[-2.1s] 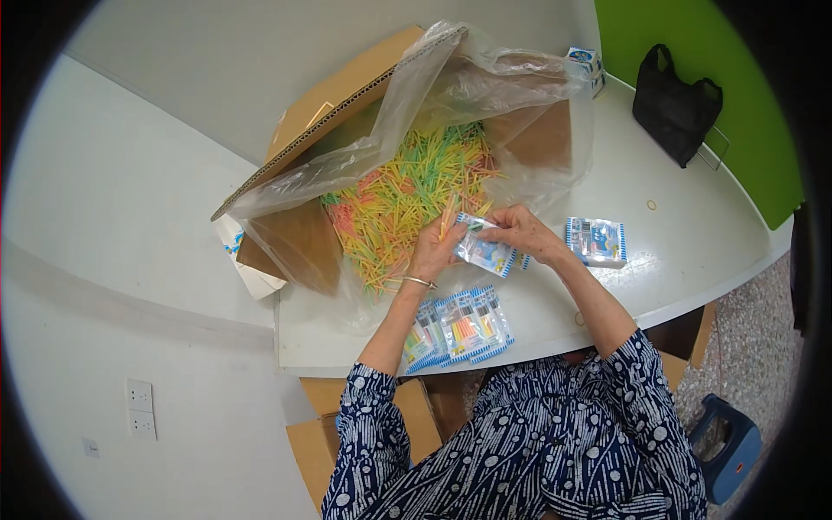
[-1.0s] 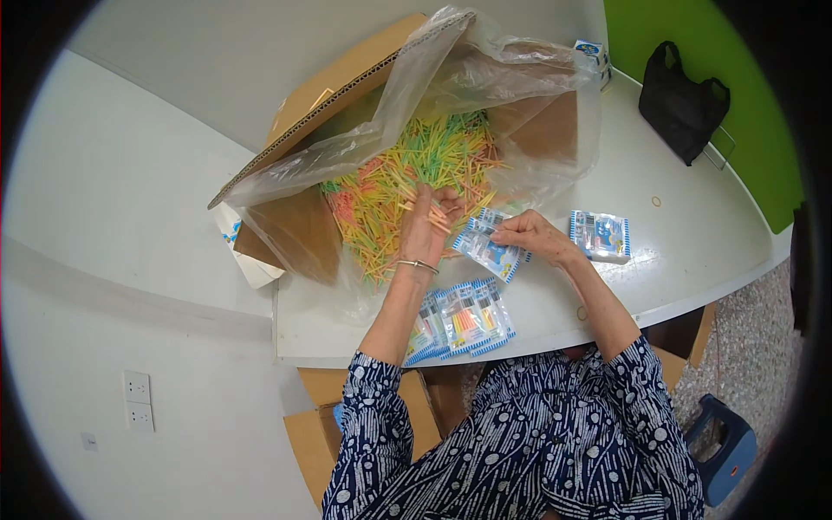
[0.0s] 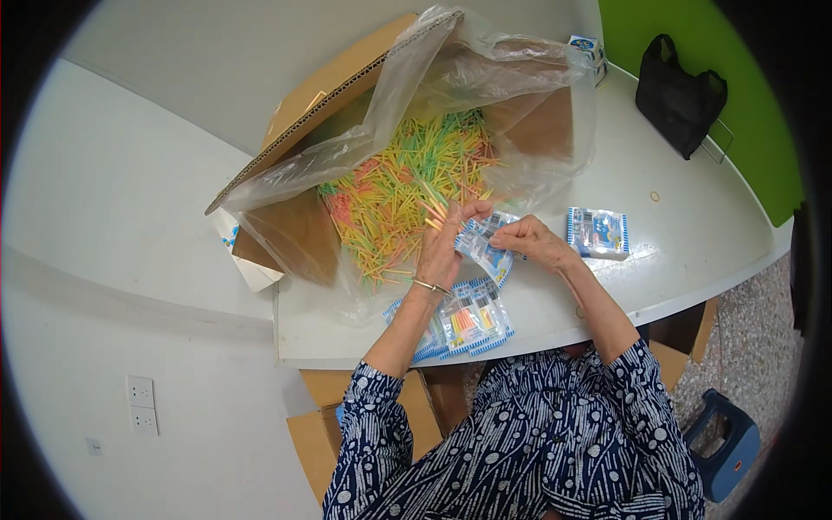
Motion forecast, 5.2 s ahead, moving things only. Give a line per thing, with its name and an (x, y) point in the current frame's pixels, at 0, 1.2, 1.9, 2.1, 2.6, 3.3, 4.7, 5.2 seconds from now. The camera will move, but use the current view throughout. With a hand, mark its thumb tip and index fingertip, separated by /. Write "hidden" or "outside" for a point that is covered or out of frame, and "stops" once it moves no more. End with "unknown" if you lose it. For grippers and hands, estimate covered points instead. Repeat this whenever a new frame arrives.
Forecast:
blue-and-white striped plastic packet: (486, 251) (486, 254) (484, 256) (487, 259) (489, 261) (469, 239) (473, 243) (474, 267)
bunch of thin colorful sticks: (438, 211) (438, 214) (437, 213) (438, 216) (440, 219) (439, 214) (475, 247) (475, 276)
left hand: (452, 201)/(481, 207) (451, 203)/(478, 210) (458, 208)/(484, 210) (457, 208)/(483, 213) (460, 211)/(488, 220) (458, 225)/(458, 197) (476, 228)/(470, 198) (479, 248)/(479, 222)
right hand: (494, 242)/(488, 247) (494, 248)/(489, 253) (493, 253)/(489, 256) (495, 254)/(489, 258) (496, 259)/(496, 267) (481, 238)/(473, 242) (479, 257)/(474, 255) (475, 273)/(471, 279)

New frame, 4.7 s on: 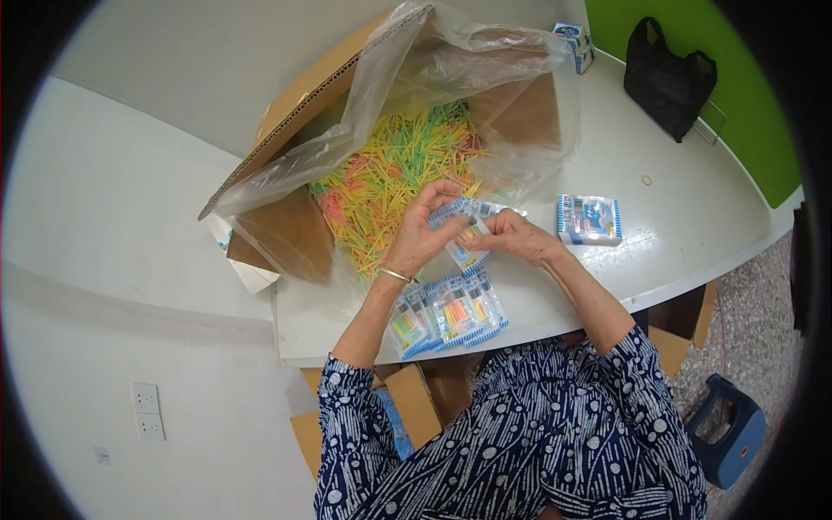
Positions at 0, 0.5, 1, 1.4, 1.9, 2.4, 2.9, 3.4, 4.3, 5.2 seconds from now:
blue-and-white striped plastic packet: (462, 234) (463, 258) (442, 308) stops
blue-and-white striped plastic packet: (495, 216) (495, 216) (495, 216) (499, 225) (498, 220) (478, 257) (522, 216) (533, 213) (512, 186) (421, 162)
bunch of thin colorful sticks: (465, 238) (466, 267) hidden hidden hidden hidden hidden hidden hidden hidden
bunch of thin colorful sticks: hidden hidden hidden hidden hidden hidden hidden hidden (409, 163) (434, 218)
left hand: (464, 219)/(457, 190) (469, 239)/(468, 213) (442, 306)/(444, 275) (501, 241)/(489, 221) (471, 222)/(468, 207) (464, 246)/(461, 239) (464, 196)/(451, 175) (454, 187)/(429, 172) (422, 172)/(421, 176) (437, 191)/(446, 199)
right hand: (470, 249)/(465, 246) (466, 264)/(463, 270) (587, 210)/(595, 189) (599, 210)/(603, 195) (514, 223)/(516, 197) (494, 245)/(498, 242) (545, 208)/(553, 215) (548, 208)/(556, 217) (528, 183)/(525, 195) (451, 158)/(447, 162)

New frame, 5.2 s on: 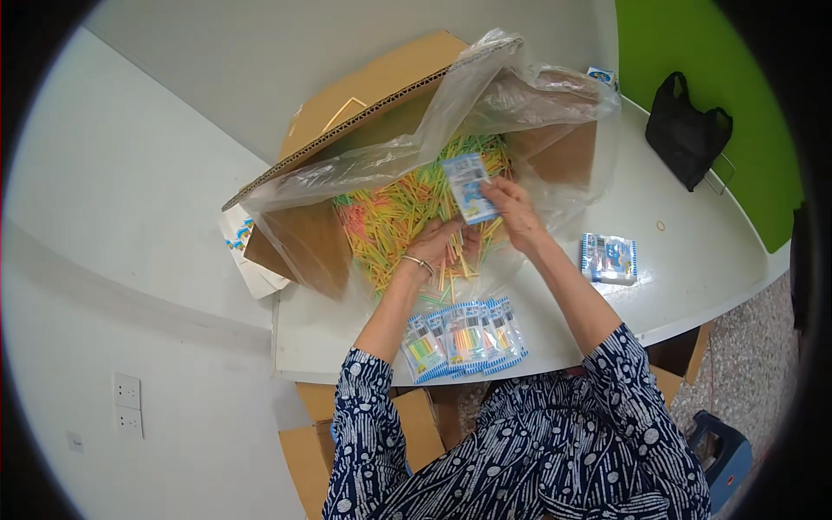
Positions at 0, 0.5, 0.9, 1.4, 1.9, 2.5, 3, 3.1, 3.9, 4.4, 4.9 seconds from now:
blue-and-white striped plastic packet: (472, 188) (501, 251) (506, 260) (509, 265) (507, 264) (493, 241) (495, 249) (496, 249) (523, 238) (516, 242) (516, 247)
bunch of thin colorful sticks: (456, 244) (437, 204) (453, 209) (462, 220) (471, 225) (490, 247) (491, 258) (492, 257) hidden hidden hidden
left hand: (463, 218)/(470, 227) (440, 183)/(454, 192) (458, 188)/(475, 195) (481, 217)/(495, 226) (488, 225)/(498, 224) (466, 213)/(468, 202) (492, 236)/(488, 213) (495, 235)/(492, 211) (463, 240)/(461, 225) (444, 272)/(442, 260) (444, 271)/(442, 264)
right hand: (483, 187)/(478, 191) (513, 244)/(506, 251) (516, 253)/(507, 258) (513, 257)/(504, 259) (510, 255)/(499, 254) (501, 236)/(490, 233) (495, 255)/(488, 256) (497, 252)/(489, 253) (523, 244)/(513, 244) (519, 249)/(508, 250) (517, 255)/(508, 255)

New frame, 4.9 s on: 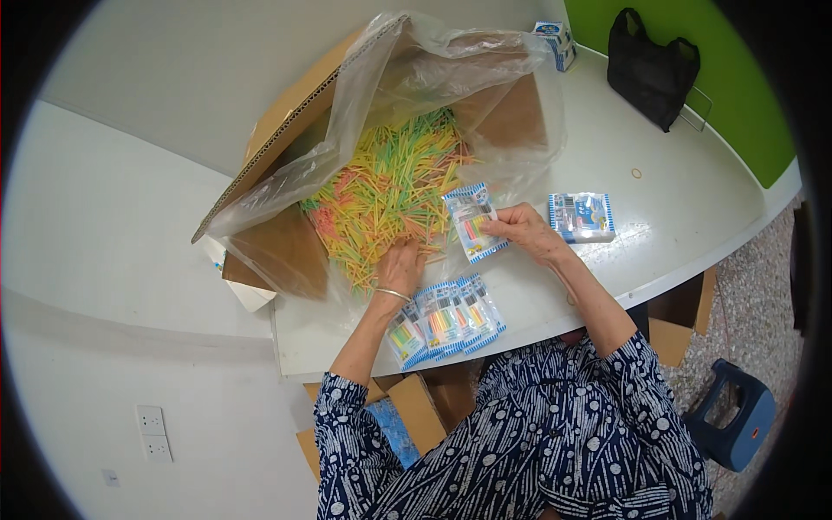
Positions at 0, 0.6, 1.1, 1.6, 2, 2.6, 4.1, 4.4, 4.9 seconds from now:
blue-and-white striped plastic packet: (476, 222) (474, 232) (466, 247) (467, 264) (434, 320) stops
blue-and-white striped plastic packet: (581, 216) (581, 216) (581, 216) (581, 216) (581, 216) (520, 218) (495, 256) (497, 246) (502, 230)
left hand: (418, 255)/(415, 249) (415, 231)/(414, 227) (433, 208)/(429, 194) (460, 247)/(464, 241) (422, 305)/(416, 290) (501, 235)/(499, 226) (414, 229)/(424, 198) (421, 216)/(426, 191) (415, 201)/(405, 195)
right hand: (482, 229)/(475, 230) (482, 232)/(476, 237) (475, 251)/(473, 257) (472, 266)/(467, 271) (577, 213)/(584, 191) (533, 233)/(537, 220) (504, 250)/(515, 257) unknown

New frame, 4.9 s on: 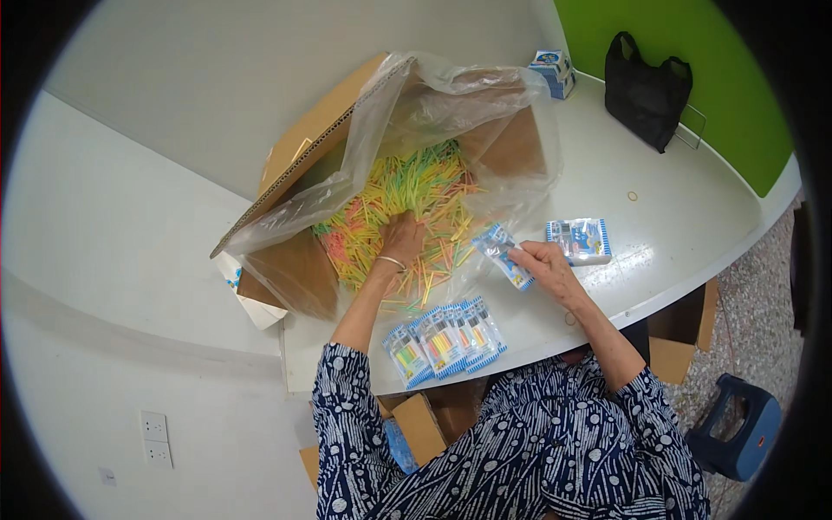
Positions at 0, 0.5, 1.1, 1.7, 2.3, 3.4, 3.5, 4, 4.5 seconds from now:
blue-and-white striped plastic packet: (504, 255) (466, 223) (455, 218) (471, 264) (479, 270) (475, 262) (474, 262) (477, 266) (491, 260)
bunch of thin colorful sticks: hidden (422, 238) (426, 236) (416, 218) (435, 232) (450, 239) (478, 267) (479, 272) (494, 267)
left hand: (424, 228)/(414, 221) (427, 225)/(442, 227) (431, 218)/(438, 211) (411, 197)/(427, 202) (439, 216)/(458, 224) (453, 242)/(457, 227) (459, 250)/(459, 229) (477, 253)/(474, 230) (458, 249)/(454, 235)
right hand: (512, 257)/(515, 271) (467, 223)/(457, 226) (462, 214)/(454, 216) (479, 262)/(474, 267) (484, 270)/(475, 272) (481, 260)/(473, 265) (480, 259)/(471, 262) (477, 272)/(474, 273) (489, 275)/(488, 274)

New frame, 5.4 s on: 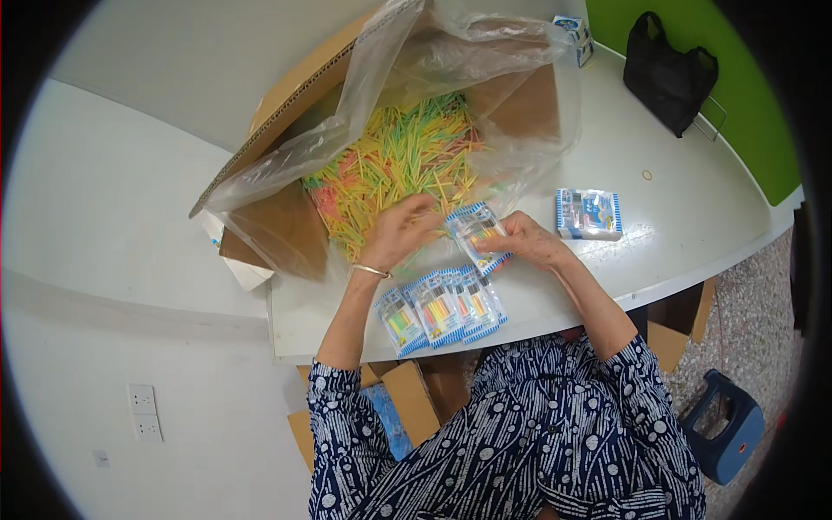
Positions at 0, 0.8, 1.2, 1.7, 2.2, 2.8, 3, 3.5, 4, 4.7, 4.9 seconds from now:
blue-and-white striped plastic packet: (478, 237) (432, 313) stops
blue-and-white striped plastic packet: (588, 213) (586, 211) (585, 205) (530, 212) (500, 240) (484, 249) (481, 249) (503, 223) (505, 218) (469, 159) (464, 160)
left hand: (436, 218)/(428, 202) (438, 266)/(436, 246) (481, 248)/(480, 234) (514, 215)/(514, 207) (479, 232)/(480, 224) (468, 234)/(467, 227) (457, 233)/(458, 235) (386, 189)/(413, 168) (401, 175)/(406, 161) (431, 161)/(440, 159) (442, 166)/(441, 158)
right hand: (479, 248)/(481, 252) (599, 204)/(602, 192) (598, 194)/(597, 187) (549, 212)/(553, 192) (510, 235)/(513, 228) (489, 236)/(489, 235) (490, 238)/(490, 245) (512, 222)/(506, 230) (514, 218)/(508, 227) (463, 164)/(455, 165) (463, 165)/(454, 163)

